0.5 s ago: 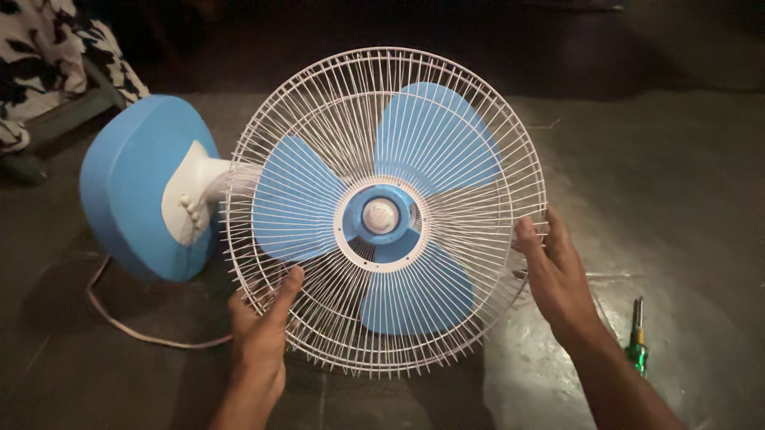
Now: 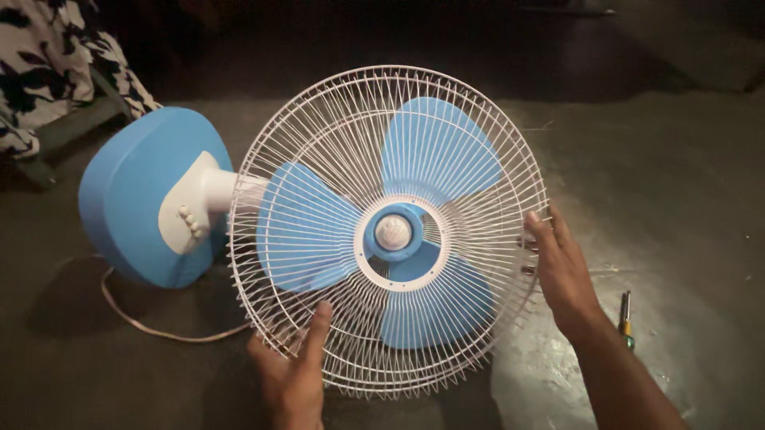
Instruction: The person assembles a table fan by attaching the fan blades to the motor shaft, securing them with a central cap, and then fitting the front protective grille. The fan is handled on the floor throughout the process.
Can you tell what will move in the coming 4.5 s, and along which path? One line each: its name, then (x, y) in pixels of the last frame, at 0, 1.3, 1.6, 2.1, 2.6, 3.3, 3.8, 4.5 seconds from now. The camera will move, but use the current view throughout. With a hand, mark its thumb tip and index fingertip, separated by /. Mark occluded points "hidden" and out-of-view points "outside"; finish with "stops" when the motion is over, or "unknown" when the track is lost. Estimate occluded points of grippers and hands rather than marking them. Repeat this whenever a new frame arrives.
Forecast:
left hand: (323, 309)/(290, 303) (322, 302)/(274, 299) (324, 303)/(256, 300) (325, 301)/(265, 299) (337, 294)/(279, 277) (324, 293)/(256, 299) (243, 254)/(198, 255) (177, 237)/(106, 223)
right hand: (534, 217)/(546, 200) (532, 214)/(540, 187) (529, 210)/(550, 180) (527, 213)/(547, 185) (525, 213)/(559, 179) (537, 211)/(565, 191) (585, 213)/(575, 217) (496, 297)/(515, 285)

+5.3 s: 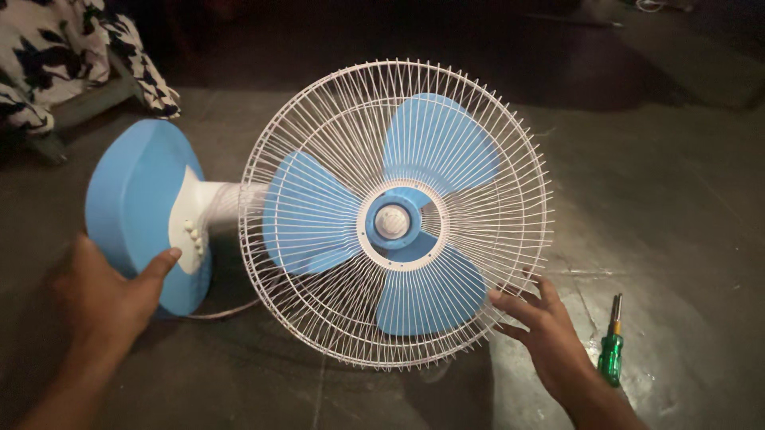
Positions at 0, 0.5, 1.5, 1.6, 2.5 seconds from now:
left hand: (174, 258)/(107, 239) (169, 270)/(90, 266) (302, 258)/(265, 243) (304, 259)/(287, 246) (292, 276)/(223, 260)
right hand: (499, 296)/(512, 271) (503, 289)/(514, 263) (519, 248)/(540, 233) (520, 250)/(541, 234) (544, 243)/(562, 240)

